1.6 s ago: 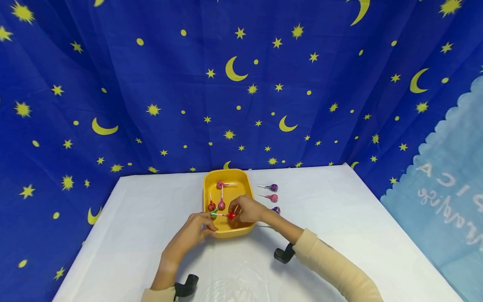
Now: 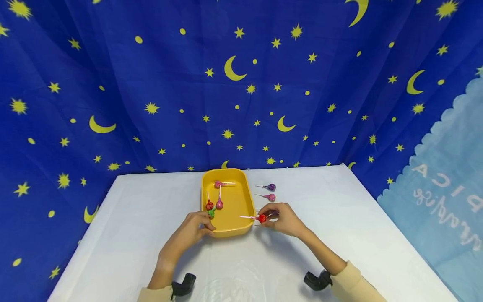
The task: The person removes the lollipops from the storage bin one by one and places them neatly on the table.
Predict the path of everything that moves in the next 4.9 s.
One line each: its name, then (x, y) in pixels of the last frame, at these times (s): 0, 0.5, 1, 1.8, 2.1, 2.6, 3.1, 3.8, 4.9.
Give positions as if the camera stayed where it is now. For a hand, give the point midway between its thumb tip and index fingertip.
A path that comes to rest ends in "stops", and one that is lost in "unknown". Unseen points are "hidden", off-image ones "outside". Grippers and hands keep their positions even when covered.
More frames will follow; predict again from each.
red lollipop: (261, 219) (270, 224) (274, 235) (275, 241) stops
right hand: (258, 222) (267, 227) (271, 237) (273, 244) (274, 244) (274, 240) (267, 229) (228, 217) (208, 223)

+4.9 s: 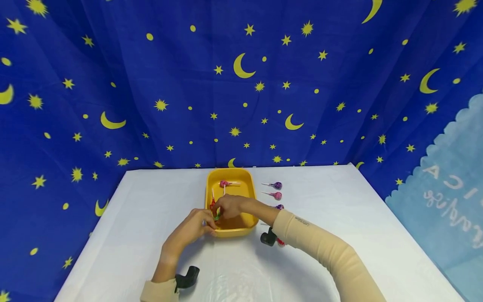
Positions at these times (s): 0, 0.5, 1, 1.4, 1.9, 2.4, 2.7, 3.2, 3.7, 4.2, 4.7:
green lollipop: (217, 216) (224, 216) (231, 215) (232, 213) (231, 211) (232, 205) (234, 199) (244, 188) (258, 183) (271, 183) (282, 185)
right hand: (215, 219) (222, 222) (227, 217) (228, 215) (229, 211) (232, 206) (234, 200) (242, 189) (257, 184) (268, 184) (280, 186)

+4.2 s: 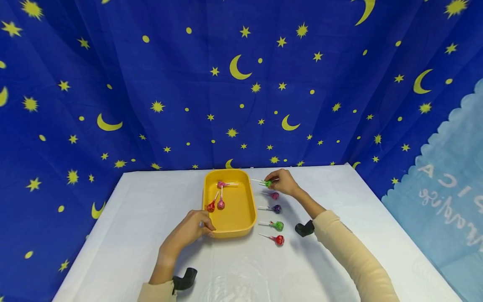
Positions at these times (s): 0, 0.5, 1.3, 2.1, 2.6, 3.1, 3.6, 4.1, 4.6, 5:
green lollipop: (268, 184) (279, 185) (295, 190) stops
right hand: (265, 185) (277, 186) (295, 191) (295, 192) (295, 190) (285, 182) (244, 183) (226, 201) (220, 203) (216, 205)

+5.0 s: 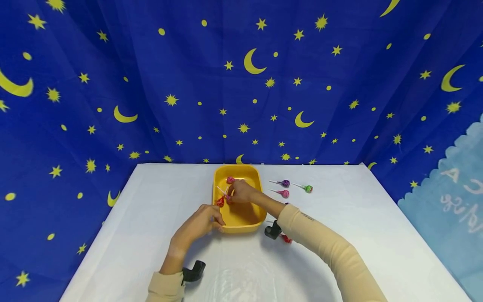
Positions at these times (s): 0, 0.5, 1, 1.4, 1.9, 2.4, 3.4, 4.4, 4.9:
pink lollipop: (229, 199) (228, 199) (232, 197) (237, 195) (243, 185) (248, 182) (274, 181) (292, 187) (308, 194)
right hand: (226, 200) (227, 199) (231, 199) (236, 197) (239, 187) (244, 184) (269, 183) (289, 189) (306, 196)

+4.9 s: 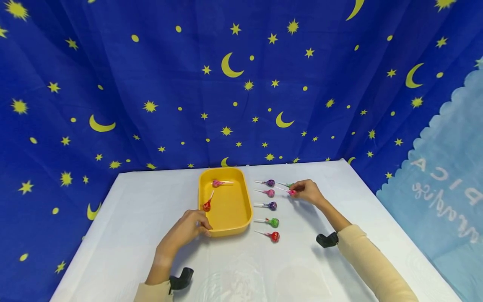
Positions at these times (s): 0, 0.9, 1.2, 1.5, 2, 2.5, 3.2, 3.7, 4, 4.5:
right hand: (290, 194) (290, 196) (292, 197) (291, 197) (292, 196) (294, 190) (267, 189) (238, 194) (224, 198) (211, 203)

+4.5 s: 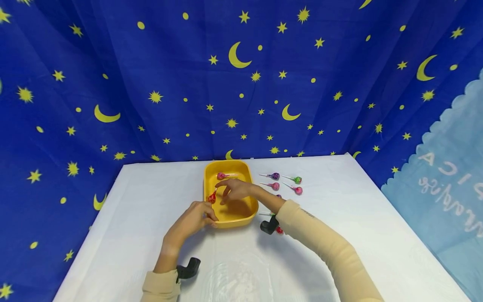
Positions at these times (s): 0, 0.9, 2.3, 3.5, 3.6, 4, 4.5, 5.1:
red lollipop: (212, 198) (215, 203) (227, 200) (233, 190) (235, 188) (243, 185) (254, 183) (268, 184)
right hand: (216, 196) (213, 205) (226, 203) (233, 191) (234, 190) (241, 188) (252, 185) (265, 186)

